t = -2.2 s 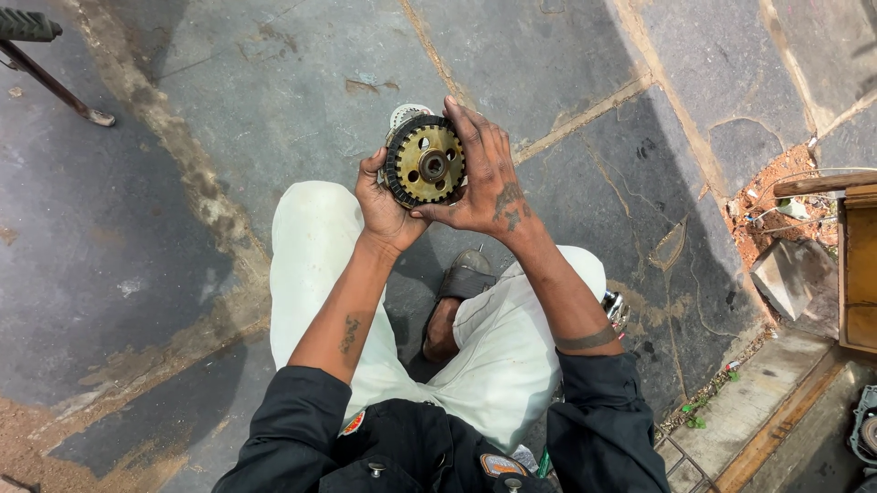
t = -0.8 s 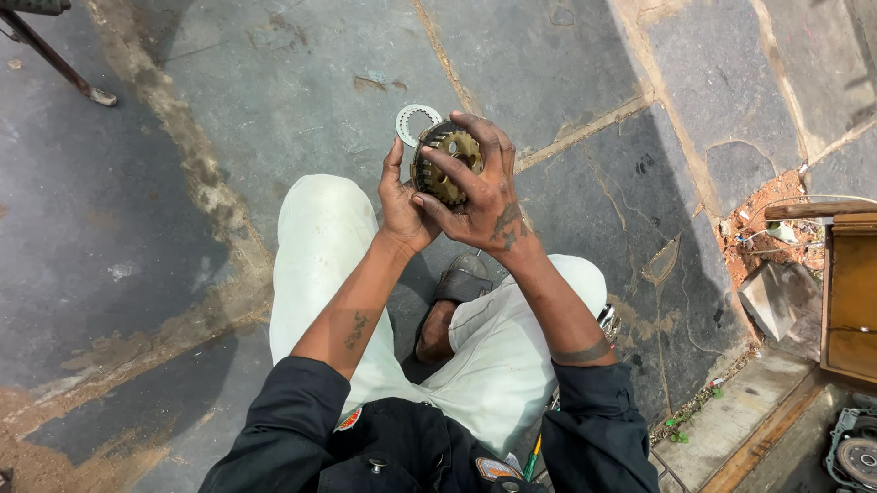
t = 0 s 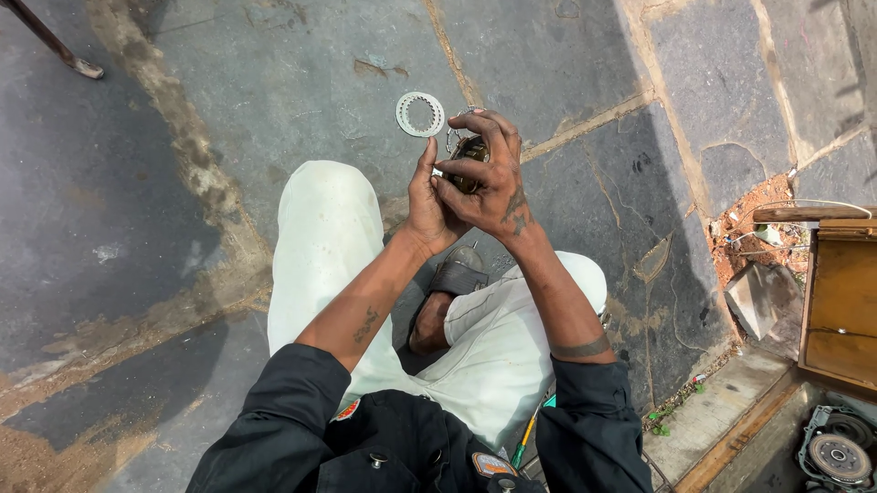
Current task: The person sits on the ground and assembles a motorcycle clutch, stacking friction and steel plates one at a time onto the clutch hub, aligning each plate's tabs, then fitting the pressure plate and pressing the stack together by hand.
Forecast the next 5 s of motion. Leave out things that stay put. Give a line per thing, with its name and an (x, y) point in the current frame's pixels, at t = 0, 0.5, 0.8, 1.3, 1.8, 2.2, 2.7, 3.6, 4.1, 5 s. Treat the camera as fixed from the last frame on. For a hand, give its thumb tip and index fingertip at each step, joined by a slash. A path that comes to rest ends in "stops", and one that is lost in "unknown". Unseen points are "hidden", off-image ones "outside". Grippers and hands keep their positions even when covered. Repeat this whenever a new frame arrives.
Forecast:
brass-coloured clutch hub with stacked plates: (467, 163) (458, 172) (451, 165) (451, 153) (452, 149) (446, 145) (438, 159) (426, 172) (429, 167) (440, 168)
steel clutch plate with inner teeth: (419, 114) (419, 114) (419, 114) (419, 114) (429, 141) (433, 132) (493, 86) (509, 138) (481, 164) (455, 161)
left hand: (423, 143)/(488, 149) (422, 145)/(476, 148) (410, 144)/(463, 138) (417, 135)/(443, 117) (419, 131)/(441, 115) (408, 129)/(444, 111) (394, 143)/(442, 128) (378, 155)/(430, 141) (382, 153)/(431, 119) (394, 162)/(451, 139)
right hand: (435, 185)/(437, 169) (511, 92)/(516, 89) (459, 170)/(460, 165) (424, 163)/(418, 141) (420, 157)/(418, 139) (434, 138)/(436, 126) (520, 79)/(512, 85) (545, 153)/(541, 140) (525, 154)/(517, 146) (456, 185)/(484, 108)

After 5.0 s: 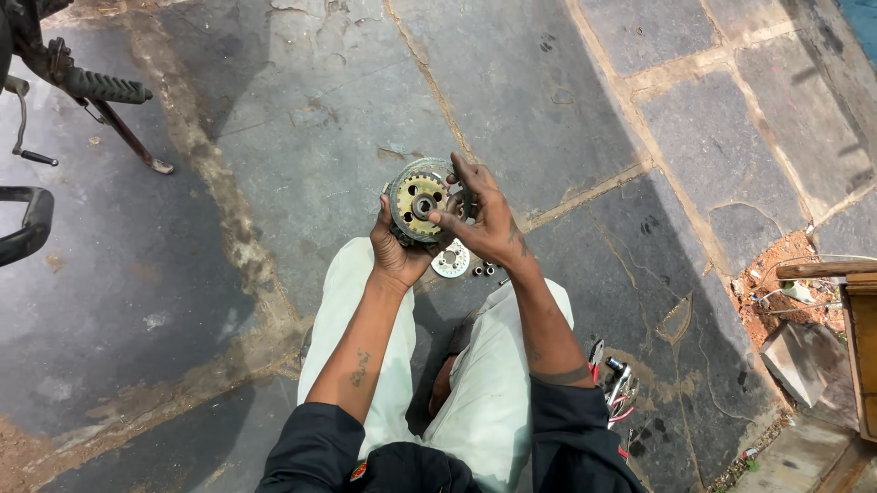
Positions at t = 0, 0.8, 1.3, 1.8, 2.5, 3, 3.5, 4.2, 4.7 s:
brass-coloured clutch hub with stacked plates: (421, 205) (427, 213) (421, 209) (438, 212) stops
steel clutch plate with inner teeth: (430, 196) (473, 181) (496, 197) (475, 194) (444, 207) stops
left hand: (378, 199)/(431, 184) (389, 200)/(426, 197) (368, 195)/(425, 185) (378, 189)/(448, 185) (385, 192)/(451, 187) (383, 191)/(448, 181) (384, 192)/(444, 175) stops
right hand: (434, 217)/(454, 154) (447, 231)/(474, 136) (568, 206)/(500, 145) (452, 229)/(492, 149) (414, 241)/(465, 167) (411, 243)/(463, 165) (406, 243)/(462, 167) (402, 246)/(457, 167) (401, 246)/(455, 168)

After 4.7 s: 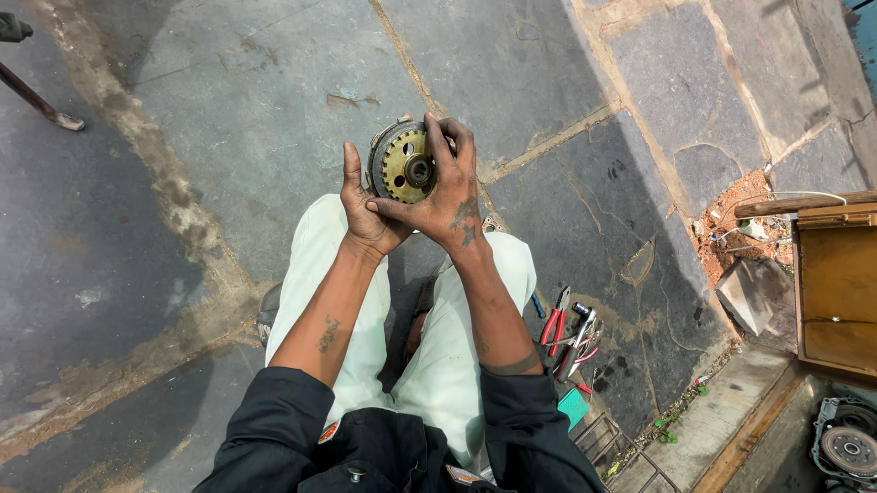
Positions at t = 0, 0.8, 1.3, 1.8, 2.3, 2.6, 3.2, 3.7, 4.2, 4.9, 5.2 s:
brass-coloured clutch hub with stacked plates: (408, 164) (415, 163) (406, 166) (376, 164) (388, 163) (395, 159) (405, 157) (413, 174) (413, 191) (437, 153) (459, 156)
steel clutch plate with inner teeth: (410, 163) (417, 162) (408, 165) (376, 164) (388, 163) (395, 159) (405, 157) (413, 174) (413, 191) (437, 153) (459, 156)
dark friction plate with outer tabs: hidden hidden hidden (442, 162) (442, 162) (442, 162) (436, 163) (490, 60) (528, 125) (535, 134) (493, 156)
left hand: (345, 149)/(410, 128) (367, 145)/(416, 123) (365, 143)/(420, 141) (332, 140)/(379, 126) (349, 135)/(389, 126) (360, 131)/(400, 127) (370, 128)/(413, 126) (371, 142)/(428, 143) (368, 165)/(435, 157) (400, 119)/(458, 116) (419, 124)/(477, 129)
right hand: (369, 210)/(427, 117) (376, 211)/(433, 119) (384, 200)/(428, 124) (451, 152)/(457, 145) (432, 193)/(432, 182) (435, 188)/(431, 182) (430, 185)/(433, 178) (501, 71)/(499, 64) (560, 159)/(553, 140) (561, 169)/(556, 152) (528, 179)/(526, 166)

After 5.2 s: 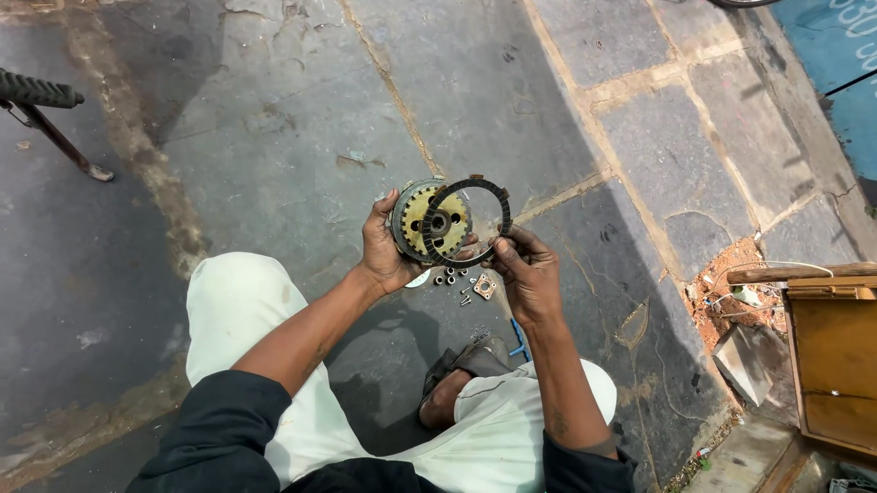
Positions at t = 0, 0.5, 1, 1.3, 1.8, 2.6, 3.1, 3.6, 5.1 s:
brass-coloured clutch hub with stacked plates: (432, 220) (438, 226) (439, 228) (448, 237) (448, 240) (459, 276) (462, 284) (462, 285) (387, 152)
dark friction plate with outer tabs: (466, 222) (440, 226) (441, 226) (449, 233) (447, 237) (458, 272) (463, 280) (463, 282) (387, 143)
left hand: (391, 189)/(451, 194) (403, 203)/(447, 203) (403, 202)/(448, 203) (413, 212)/(454, 212) (413, 213)/(460, 216) (443, 245)/(479, 260) (452, 252)/(484, 271) (453, 253)/(486, 275) (330, 141)/(397, 122)
right hand: (502, 243)/(501, 230) (475, 246)/(476, 239) (461, 259)/(490, 223) (424, 291)/(480, 209) (423, 285)/(483, 210) (458, 255)/(473, 239) (463, 252)/(472, 249) (465, 251)/(471, 250) (418, 227)/(428, 224)

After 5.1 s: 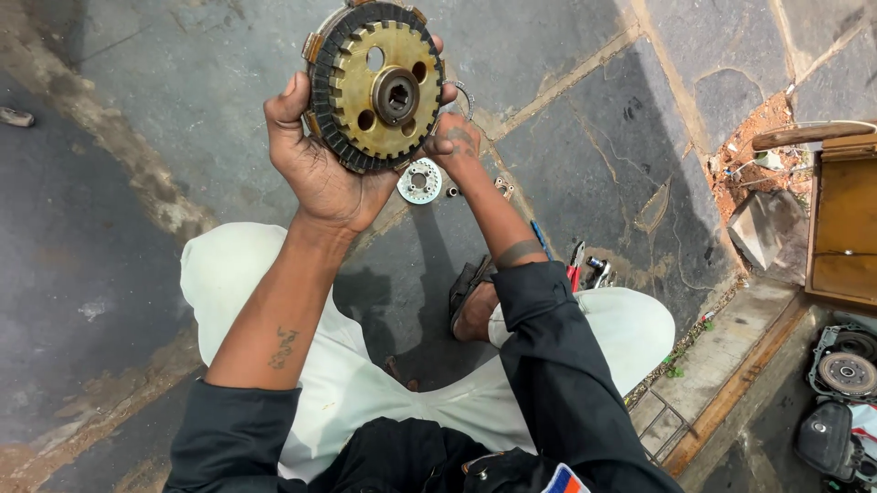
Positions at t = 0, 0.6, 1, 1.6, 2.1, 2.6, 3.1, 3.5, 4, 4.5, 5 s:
brass-coloured clutch hub with stacked plates: (378, 88) (414, 59) (416, 64) (415, 60) (435, 99) (471, 161) (473, 167) stops
dark friction plate with outer tabs: (378, 88) (414, 59) (416, 64) (415, 60) (435, 99) hidden hidden hidden hidden hidden hidden
steel clutch plate with inner teeth: hidden hidden hidden (445, 66) (576, 13) (475, 158) stops
left hand: (285, 82)/(389, 31) (356, 36)/outside (362, 37)/(417, 10) (351, 31)/(437, 18) (369, 72)/(459, 45) (417, 123)/(490, 110) (422, 129)/(493, 117) (423, 128)/(495, 121) (423, 127)/(492, 125) (424, 127)/(494, 127) (423, 131)/(494, 132)
right hand: (423, 140)/(435, 135) (382, 125)/(392, 109) (383, 126)/(395, 107) (437, 80)/(464, 56) (520, 97)/outside (447, 220)/(532, 115) (442, 224)/(519, 119) (444, 225)/(519, 116) (447, 226)/(521, 114) (446, 233)/(517, 115) (442, 234)/(509, 115)

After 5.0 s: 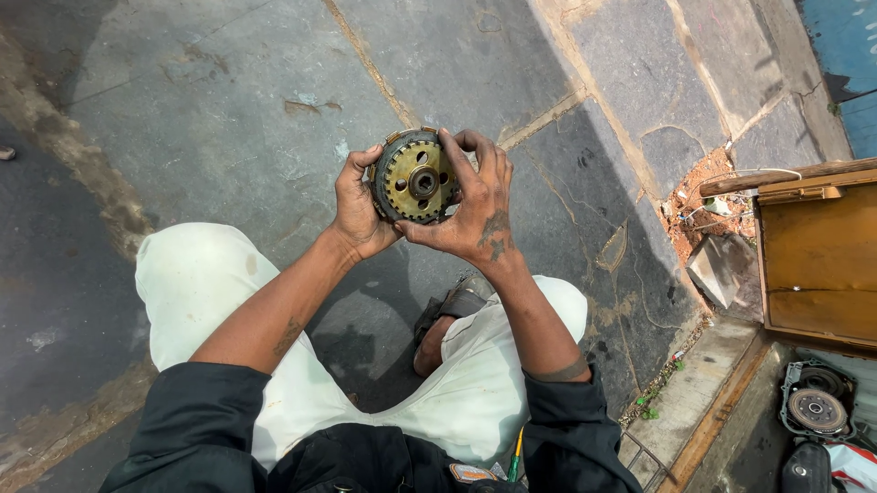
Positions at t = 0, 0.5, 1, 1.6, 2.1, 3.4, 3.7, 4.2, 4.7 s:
brass-coloured clutch hub with stacked plates: (417, 178) (413, 181) (412, 185) (413, 184) (412, 184) (451, 200) (450, 206) (454, 188) (436, 180)
steel clutch plate with inner teeth: (415, 178) (414, 179) (413, 183) (414, 182) (413, 183) hidden hidden hidden (436, 180)
left hand: (374, 149)/(431, 152) (375, 150)/(430, 150) (375, 157)/(425, 158) (376, 154)/(425, 157) (379, 154)/(420, 150) (442, 264)/(459, 148) (436, 262)/(454, 155) (445, 236)/(456, 146) (401, 142)/(443, 130)
right hand: (394, 233)/(439, 137) (395, 229)/(434, 139) (388, 230)/(429, 147) (387, 229)/(430, 146) (388, 227)/(434, 146) (471, 228)/(451, 167) (462, 238)/(448, 175) (460, 205)/(452, 163) (484, 159)/(478, 133)

